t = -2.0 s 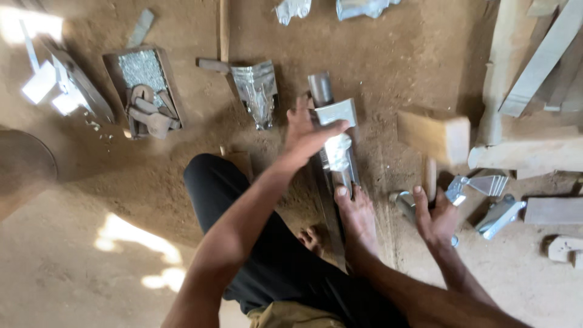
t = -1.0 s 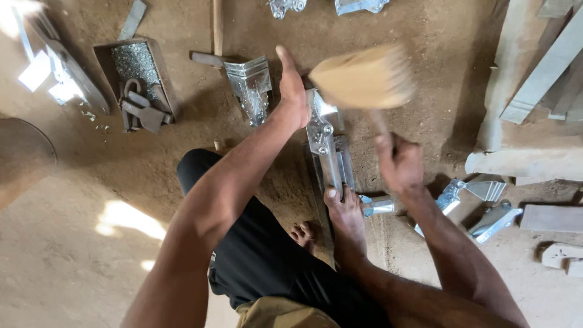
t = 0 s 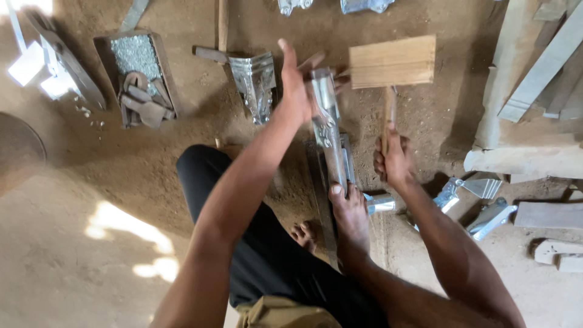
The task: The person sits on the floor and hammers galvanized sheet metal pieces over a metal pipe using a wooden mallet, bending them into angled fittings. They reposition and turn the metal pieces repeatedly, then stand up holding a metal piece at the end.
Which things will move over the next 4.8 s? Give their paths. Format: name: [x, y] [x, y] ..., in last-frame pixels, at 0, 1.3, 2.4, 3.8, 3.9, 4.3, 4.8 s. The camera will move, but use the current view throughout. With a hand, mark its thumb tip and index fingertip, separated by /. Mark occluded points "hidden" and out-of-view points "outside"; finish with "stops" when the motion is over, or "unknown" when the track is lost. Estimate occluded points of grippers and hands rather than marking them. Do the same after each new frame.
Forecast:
wooden mallet: [393, 63] [564, 272] [413, 94] [404, 132] [406, 132] [569, 263] [451, 147]
galvanized sheet metal fitting: [324, 105] [334, 88] [329, 91] stops
left hand: [287, 50]/[342, 56] [293, 69]/[306, 82] [300, 68]/[349, 77] [297, 73]/[326, 83] [294, 75]/[332, 84] [298, 67]/[344, 86] [301, 74]/[342, 90]
right hand: [391, 130]/[381, 154] [442, 219]/[430, 203] [402, 157]/[393, 176] [397, 192]/[394, 203] [397, 189]/[392, 202] [541, 271]/[474, 236] [397, 186]/[394, 181]

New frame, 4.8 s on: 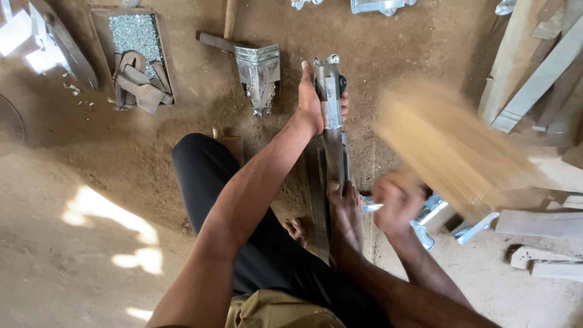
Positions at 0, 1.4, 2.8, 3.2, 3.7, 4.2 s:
wooden mallet: [446, 150] [498, 108] [435, 62] [403, 101] [434, 126] [547, 223]
galvanized sheet metal fitting: [330, 93] [412, 154] stops
galvanized sheet metal fitting: [259, 77] [332, 119] [328, 98] [329, 102] [326, 92] [333, 87]
left hand: [302, 70]/[342, 89] [330, 63]/[315, 71] [299, 30]/[358, 54] [344, 83]/[335, 83] [351, 112]/[314, 54] [297, 69]/[295, 80]
right hand: [393, 186]/[389, 181] [445, 183]/[428, 180] [406, 138]/[387, 152] [400, 157]/[385, 177] [413, 181]/[400, 197] [488, 240]/[458, 231]

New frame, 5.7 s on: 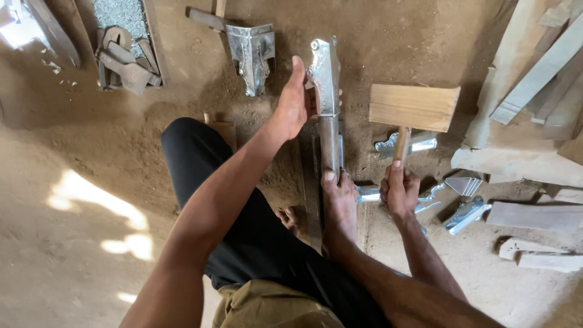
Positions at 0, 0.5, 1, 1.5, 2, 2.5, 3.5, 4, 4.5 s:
wooden mallet: [413, 108] [381, 108] [396, 119] [553, 233] [454, 116] [383, 146] [446, 96] [490, 126] [395, 92]
galvanized sheet metal fitting: [324, 77] [325, 73] [328, 76] [334, 77] [334, 77] [443, 137] hidden hidden [419, 193]
galvanized sheet metal fitting: [251, 56] [251, 56] [251, 56] [251, 56] [251, 56] [251, 56] [332, 109] [327, 103] [322, 97]
left hand: [293, 57]/[334, 74] [299, 50]/[321, 61] [303, 53]/[326, 67] [303, 47]/[348, 71] [309, 49]/[345, 80] [414, 90]/[416, 54] [302, 45]/[314, 74] [284, 26]/[304, 57] [291, 11]/[334, 45]
right hand: [399, 159]/[390, 175] [382, 174]/[378, 189] [382, 175]/[383, 188] [446, 205]/[439, 200] [391, 163]/[378, 172] [377, 168]/[372, 186] [426, 181]/[413, 186] [422, 171]/[405, 169] [405, 132]/[388, 149]

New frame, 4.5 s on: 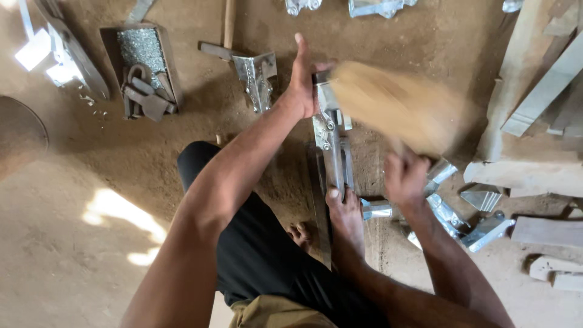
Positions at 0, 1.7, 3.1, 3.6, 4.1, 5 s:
wooden mallet: [399, 108] hidden [521, 181] [550, 212] [401, 145] [433, 114]
galvanized sheet metal fitting: [329, 114] [350, 68] [328, 91] [334, 85] [336, 88] [326, 93]
left hand: [295, 37]/[340, 63] [354, 122]/[358, 123] [296, 75]/[298, 82] [290, 67]/[323, 88] [298, 68]/[327, 88] [297, 75]/[336, 87]

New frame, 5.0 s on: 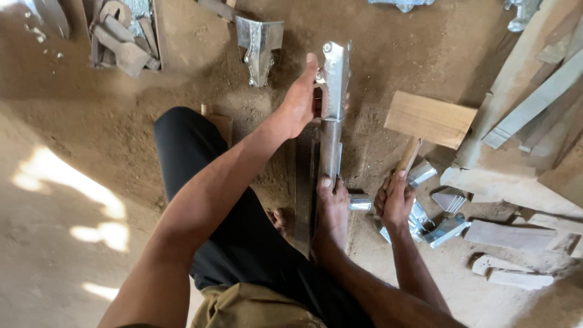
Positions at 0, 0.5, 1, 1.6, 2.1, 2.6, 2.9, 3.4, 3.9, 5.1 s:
wooden mallet: [429, 120] [389, 129] [395, 133] [538, 268] [379, 88] [367, 136] [389, 138] [520, 195] [471, 180] [410, 94]
galvanized sheet metal fitting: [333, 80] [334, 75] [334, 76] [333, 79] [331, 78] [437, 201] [433, 239] stops
galvanized sheet metal fitting: [260, 49] [260, 49] [260, 49] [260, 49] [260, 49] [260, 49] [272, 63] [331, 114] [325, 105] [331, 99]
left hand: [306, 55]/[342, 76] [311, 54]/[330, 69] [312, 54]/[324, 70] [314, 49]/[353, 82] [313, 45]/[349, 65] [365, 70]/[360, 28] [277, 75]/[267, 66] [309, 46]/[299, 59] [292, 26]/[320, 59] [344, 46]/[339, 64]
right hand: [401, 168]/[386, 184] [378, 191]/[373, 196] [369, 186]/[367, 192] [444, 237]/[420, 221] [376, 167]/[366, 177] [358, 187]/[361, 199] [370, 192]/[365, 197] [456, 229]/[432, 206] [411, 169]/[394, 165] [393, 147]/[376, 166]

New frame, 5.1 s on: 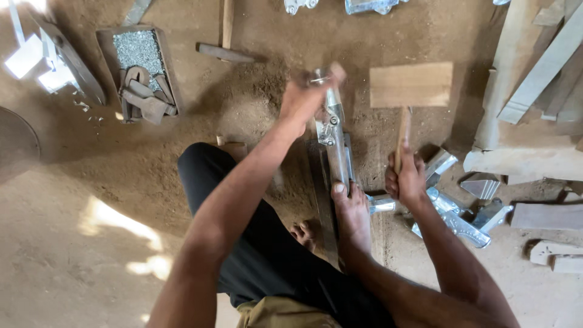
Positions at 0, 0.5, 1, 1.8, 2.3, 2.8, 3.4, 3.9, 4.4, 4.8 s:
wooden mallet: [411, 86] [437, 123] [510, 144] [494, 121] [387, 105] [490, 116] [388, 135] [425, 114] [385, 90] [384, 82]
galvanized sheet metal fitting: [328, 108] [325, 89] [331, 83] [328, 88] [326, 86] [326, 90] [326, 89] [327, 88] [325, 87] [324, 79]
left hand: [329, 57]/[331, 74] [337, 134]/[339, 77] [292, 68]/[287, 82] [300, 63]/[341, 73] [300, 67]/[345, 72] [291, 69]/[341, 78] [310, 74]/[328, 79] [298, 68]/[350, 79] [302, 56]/[347, 75] [296, 43]/[339, 55]
right hand: [405, 141]/[392, 163] [421, 176]/[408, 194] [463, 207]/[447, 209] [410, 172]/[397, 184] [399, 150]/[388, 171] [435, 191]/[419, 194] [397, 195]/[397, 191] [410, 183]/[404, 196] [392, 166]/[385, 178] [381, 159]/[380, 171]

